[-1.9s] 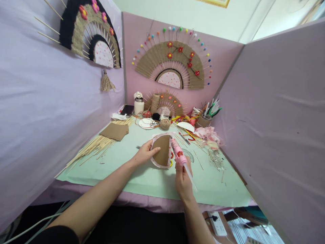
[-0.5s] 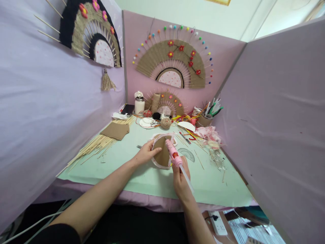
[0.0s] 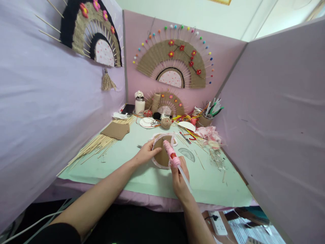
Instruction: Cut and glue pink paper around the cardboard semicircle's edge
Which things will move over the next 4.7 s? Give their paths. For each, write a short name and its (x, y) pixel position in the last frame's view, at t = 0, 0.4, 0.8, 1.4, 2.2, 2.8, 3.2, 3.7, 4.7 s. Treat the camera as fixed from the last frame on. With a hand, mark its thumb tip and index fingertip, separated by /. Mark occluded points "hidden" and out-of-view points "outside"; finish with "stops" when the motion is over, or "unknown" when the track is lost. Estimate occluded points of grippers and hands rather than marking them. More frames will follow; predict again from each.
cardboard semicircle with pink paper edge: (162, 152) (161, 152) (161, 152) (161, 152) (162, 159) (163, 161) (160, 164) (156, 164) (157, 161)
pink hot glue gun: (172, 155) (170, 155) (169, 156) (175, 157) (213, 165) stops
left hand: (162, 148)/(164, 141) (162, 148)/(164, 140) (162, 148)/(164, 140) (162, 147)/(163, 140) (162, 154)/(166, 149) (164, 156)/(167, 153) (163, 156)/(167, 153) (160, 155)/(164, 155) (161, 152)/(164, 152)
right hand: (174, 162)/(169, 159) (173, 163)/(167, 160) (172, 163)/(166, 161) (176, 166)/(171, 163) (192, 158)/(186, 147) (172, 155)/(169, 144) (170, 160)/(170, 145) (170, 166)/(169, 148) (168, 164)/(179, 139)

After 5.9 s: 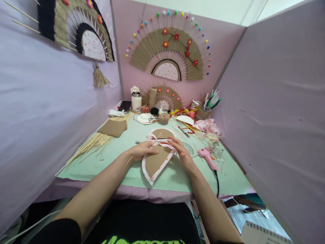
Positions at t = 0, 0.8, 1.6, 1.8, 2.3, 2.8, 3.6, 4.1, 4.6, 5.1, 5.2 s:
cardboard semicircle with pink paper edge: (156, 161) (158, 159) (157, 144) (157, 143) (157, 144) (158, 147) (166, 123) (147, 125) (152, 127) (153, 128) (153, 129)
left hand: (160, 152)/(163, 151) (161, 150)/(164, 148) (157, 139)/(159, 138) (157, 139)/(159, 137) (157, 137)/(157, 136) (159, 141)/(160, 139) (150, 129)/(155, 129) (150, 127)/(155, 125) (152, 130)/(156, 127) (155, 132)/(158, 130) (156, 133)/(158, 131)

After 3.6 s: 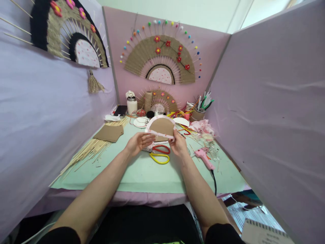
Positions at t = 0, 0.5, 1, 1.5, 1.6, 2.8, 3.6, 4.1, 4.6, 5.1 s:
cardboard semicircle with pink paper edge: (162, 127) (144, 129) (148, 131) (149, 132) (150, 133) (147, 132) (147, 130) (154, 134) (155, 136) (147, 131)
left hand: (146, 133)/(151, 133) (147, 131)/(151, 129) (149, 134)/(152, 131) (151, 136)/(155, 134) (152, 137)/(155, 134) (151, 135)/(153, 133) (151, 135)/(153, 132) (155, 141)/(157, 140) (155, 141)/(157, 139) (150, 136)/(150, 141)
right hand: (173, 128)/(170, 130) (157, 137)/(153, 140) (162, 135)/(160, 137) (163, 134)/(161, 135) (162, 134)/(161, 137) (163, 139)/(163, 141) (164, 135)/(165, 141) (162, 137)/(163, 140) (162, 137)/(162, 140) (196, 149)/(200, 147)

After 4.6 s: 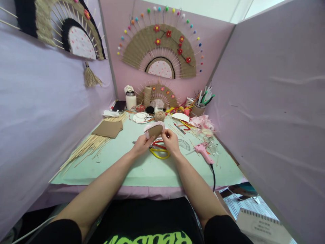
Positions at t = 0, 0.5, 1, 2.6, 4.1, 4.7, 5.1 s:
cardboard semicircle with pink paper edge: (155, 131) (147, 126) (147, 127) (158, 142) stops
pink hot glue gun: (204, 152) (203, 147) (204, 151) (167, 145) (168, 145) (169, 144) (171, 143)
left hand: (155, 136)/(158, 135) (150, 131)/(150, 137) (149, 132)/(148, 136) (158, 144)/(159, 134) stops
right hand: (163, 133)/(163, 136) (196, 144)/(199, 142) (202, 151)/(207, 149) (168, 153)/(162, 151) (170, 154)/(164, 152) stops

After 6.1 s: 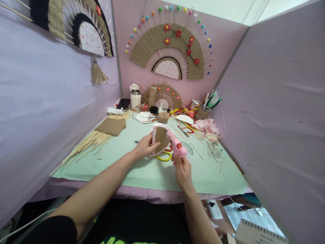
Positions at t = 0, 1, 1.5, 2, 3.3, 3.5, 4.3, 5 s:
cardboard semicircle with pink paper edge: (160, 139) (160, 137) (160, 139) (165, 148) (157, 157) (156, 158) (161, 152) (160, 148)
pink hot glue gun: (177, 146) (178, 145) (204, 156) (206, 160) stops
left hand: (159, 143)/(161, 135) (159, 142)/(159, 133) (159, 140)/(159, 132) (161, 153)/(165, 148) (156, 157)/(161, 155) (155, 159)/(161, 157) (160, 154)/(165, 148) (160, 151)/(163, 146)
right hand: (177, 155)/(171, 154) (177, 155)/(171, 155) (202, 157)/(207, 158) (179, 128)/(163, 132) (164, 162)/(161, 138) (164, 166)/(162, 139) (177, 123)/(169, 122) (167, 130)/(161, 134)

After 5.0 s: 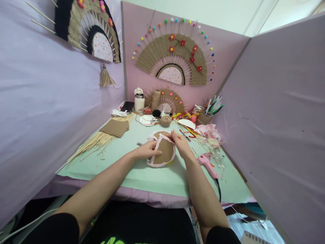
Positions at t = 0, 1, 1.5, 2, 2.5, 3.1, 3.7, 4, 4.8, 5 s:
cardboard semicircle with pink paper edge: (162, 151) (164, 146) (165, 148) (164, 147) (164, 147) (163, 152) (164, 154) (164, 155) (156, 142) (155, 139)
left hand: (162, 154)/(165, 149) (161, 148)/(163, 142) (163, 149)/(165, 143) (163, 149)/(164, 144) (162, 150)/(164, 144) (163, 155)/(164, 149) (162, 157)/(164, 153) (162, 159)/(165, 154) (158, 139)/(159, 134) (156, 135)/(157, 131)
right hand: (169, 133)/(164, 137) (172, 131)/(164, 133) (170, 134)/(167, 138) (170, 134)/(167, 139) (172, 132)/(166, 140) (165, 137)/(164, 141) (165, 137)/(163, 142) (164, 138)/(164, 144) (163, 141)/(163, 136) (170, 136)/(171, 133)

